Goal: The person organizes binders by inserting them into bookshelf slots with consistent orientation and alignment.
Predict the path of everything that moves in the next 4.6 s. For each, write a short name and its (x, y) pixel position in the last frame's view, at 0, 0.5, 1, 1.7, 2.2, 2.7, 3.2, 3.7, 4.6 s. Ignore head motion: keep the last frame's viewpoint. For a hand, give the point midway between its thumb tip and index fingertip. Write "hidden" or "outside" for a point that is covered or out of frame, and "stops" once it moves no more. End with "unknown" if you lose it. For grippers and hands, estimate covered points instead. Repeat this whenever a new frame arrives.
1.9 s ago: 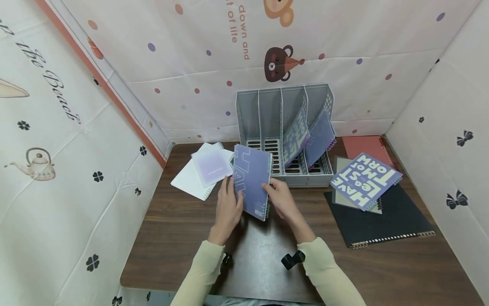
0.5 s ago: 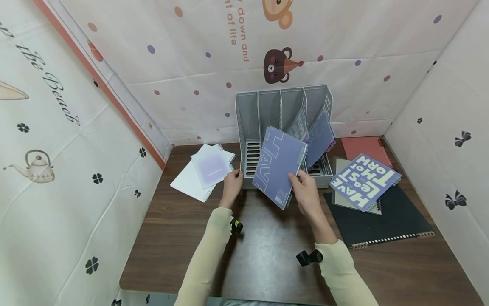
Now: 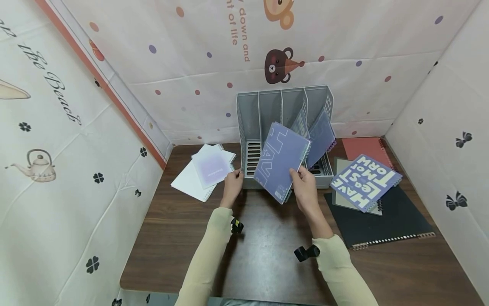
purple notebook with outlined HAVE lettering: (282, 162) (283, 153) (287, 145) (280, 139) (277, 141) (278, 143) (273, 144) (271, 144) (271, 135)
right hand: (291, 166) (292, 159) (292, 154) (284, 146) (280, 147) (281, 157) (274, 160) (278, 162) (270, 146)

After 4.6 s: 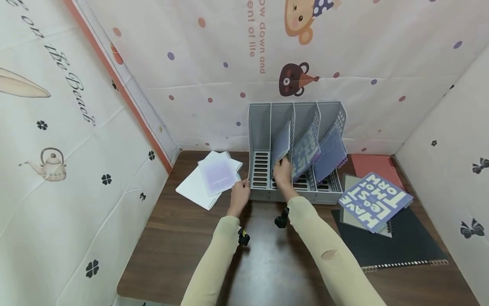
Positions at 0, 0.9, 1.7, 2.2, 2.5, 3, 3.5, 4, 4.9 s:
purple notebook with bold cream lettering: (375, 201) (375, 201) (376, 199) (377, 201) (377, 210) (376, 214) (376, 214) (379, 212) (382, 215)
left hand: (251, 181) (255, 179) (361, 229) (372, 241) (364, 237) (358, 234) (358, 234) (359, 236) (358, 238)
right hand: (280, 157) (328, 185) (397, 218) (393, 222) (402, 231) (405, 236) (403, 236) (405, 232) (401, 222)

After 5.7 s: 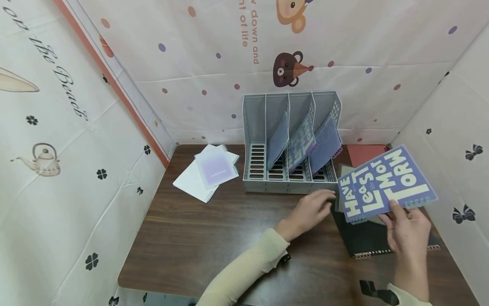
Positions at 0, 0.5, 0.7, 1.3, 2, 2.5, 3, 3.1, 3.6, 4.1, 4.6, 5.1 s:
purple notebook with bold cream lettering: (384, 184) (364, 179) (353, 179) (328, 177) (301, 161) (275, 150) (265, 144) (263, 143) (253, 151) (258, 149) (259, 141) (258, 141)
left hand: (335, 201) (263, 172) (251, 171) stops
right hand: (401, 195) (382, 189) (368, 189) (343, 188) (312, 168) (280, 158) (267, 152) (265, 151) (256, 163) (257, 162) (260, 154) (254, 157)

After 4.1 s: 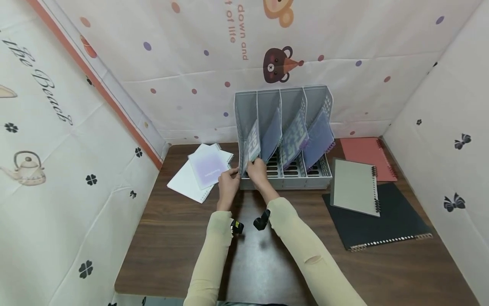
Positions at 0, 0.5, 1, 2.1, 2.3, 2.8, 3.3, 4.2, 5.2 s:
large black spiral notebook: (380, 221) (380, 221) (380, 221) (380, 221) (380, 221) (380, 221) (380, 221) (375, 214) (378, 210)
left hand: (240, 171) (241, 171) (241, 171) (241, 170) (248, 171) (327, 224) (367, 247) (359, 237) (355, 235)
right hand: (251, 160) (253, 152) (247, 155) (271, 181) (292, 194) (359, 222) (405, 239) (402, 230) (389, 215)

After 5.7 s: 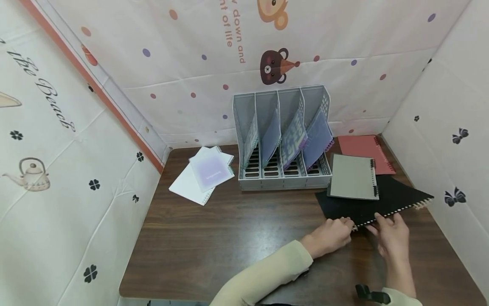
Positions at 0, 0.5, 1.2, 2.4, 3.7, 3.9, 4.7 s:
large black spiral notebook: (377, 204) (376, 201) (390, 188) (376, 168) (341, 146) (334, 145) (310, 135)
left hand: (354, 233) (355, 234) (360, 226) (288, 183) (241, 170) stops
right hand: (384, 212) (385, 213) (396, 206) (379, 192) (346, 171) (340, 169) (316, 153)

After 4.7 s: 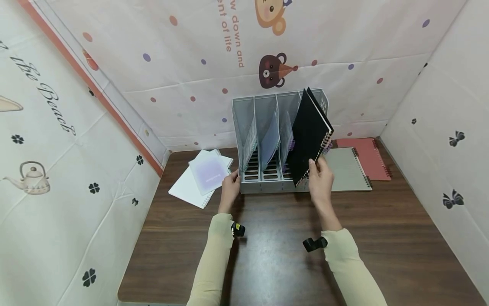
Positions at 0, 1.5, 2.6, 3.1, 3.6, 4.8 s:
large black spiral notebook: (309, 138) (299, 136) (302, 130) (301, 125) stops
gray-green spiral notebook: (347, 169) (347, 169) (347, 169) (347, 169) (340, 168) (347, 202)
left hand: (241, 173) (240, 172) (241, 174) (241, 172) (240, 172) (339, 228)
right hand: (314, 156) (300, 153) (299, 158) (334, 143) (374, 168) (371, 226)

